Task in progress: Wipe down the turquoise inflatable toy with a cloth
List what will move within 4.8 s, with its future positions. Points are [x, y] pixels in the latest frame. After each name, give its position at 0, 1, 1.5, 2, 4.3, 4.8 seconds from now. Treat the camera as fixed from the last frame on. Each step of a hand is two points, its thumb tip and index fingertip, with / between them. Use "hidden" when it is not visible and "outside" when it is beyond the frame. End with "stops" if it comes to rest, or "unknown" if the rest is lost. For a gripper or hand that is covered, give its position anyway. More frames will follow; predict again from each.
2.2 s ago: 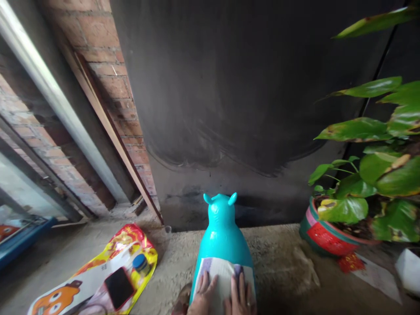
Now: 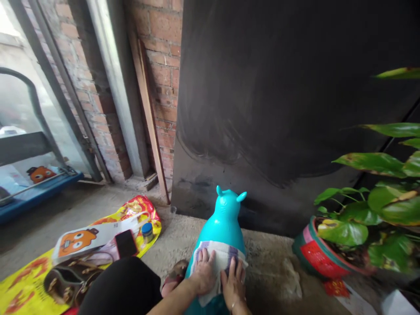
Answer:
white and purple striped cloth: [220, 265] [219, 250] [217, 249] [217, 260] [228, 248] [230, 265]
left hand: [212, 287]/[211, 254] [213, 272]/[211, 246] [219, 253]/[222, 236] [213, 271]/[215, 253] [226, 258]/[234, 244] [235, 274]/[243, 258]
right hand: [225, 275]/[233, 263] [225, 261]/[225, 250] [238, 260]/[234, 239] [252, 253]/[247, 237] [275, 246]/[274, 234] [279, 251]/[277, 237]

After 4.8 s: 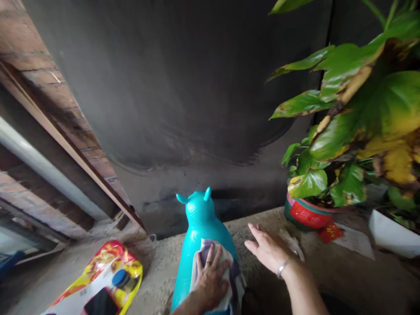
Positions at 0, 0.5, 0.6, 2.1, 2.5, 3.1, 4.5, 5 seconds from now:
white and purple striped cloth: [217, 276] [216, 281] [219, 276] [208, 257] [206, 269] [201, 262] hidden [194, 274]
left hand: [224, 283]/[231, 260] [232, 303]/[240, 287] [238, 295]/[243, 280] [208, 260]/[204, 242] [202, 281]/[198, 260] [198, 271]/[195, 254] unknown
right hand: [250, 241]/[249, 224] [247, 242]/[244, 224] [247, 243]/[244, 225] [239, 244]/[238, 227] [244, 252]/[239, 230] [228, 272]/[226, 245] [217, 258]/[216, 240] [216, 256]/[215, 239]

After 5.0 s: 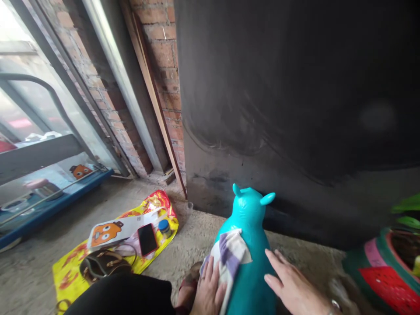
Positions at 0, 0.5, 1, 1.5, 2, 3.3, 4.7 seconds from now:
white and purple striped cloth: [224, 262] [226, 257] [233, 257] [239, 278] [241, 287] [240, 280] [242, 270]
left hand: [223, 280]/[217, 260] [226, 279]/[225, 258] [243, 267]/[237, 243] [248, 288]/[246, 260] outside/[252, 297] [228, 306]/[241, 285] [244, 301]/[258, 281]
right hand: [271, 275]/[267, 251] [280, 274]/[276, 251] [285, 274]/[283, 251] [285, 274]/[284, 249] [290, 274]/[286, 248] [303, 277]/[297, 250] [304, 280]/[298, 252]

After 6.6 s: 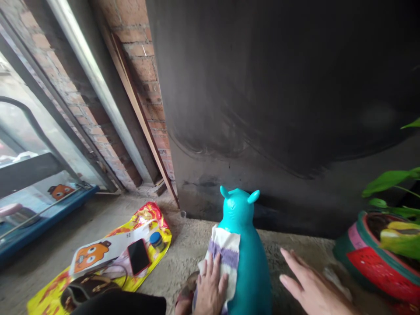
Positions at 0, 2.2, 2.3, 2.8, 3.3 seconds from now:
white and purple striped cloth: [220, 262] [222, 270] [222, 268] [226, 276] [230, 288]
left hand: [224, 269]/[218, 251] [231, 261]/[225, 242] [231, 261]/[225, 242] [242, 273]/[239, 249] [241, 303]/[249, 275]

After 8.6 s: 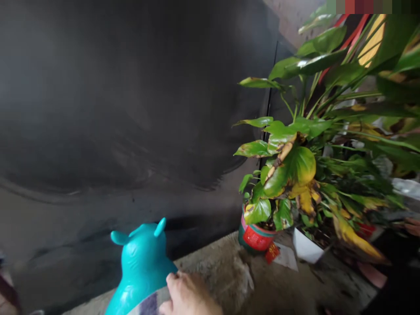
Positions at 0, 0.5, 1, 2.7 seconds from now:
white and purple striped cloth: [150, 305] outside outside outside
right hand: [163, 308]/[168, 289] [156, 313]/[162, 300] [181, 293]/[183, 271] unknown

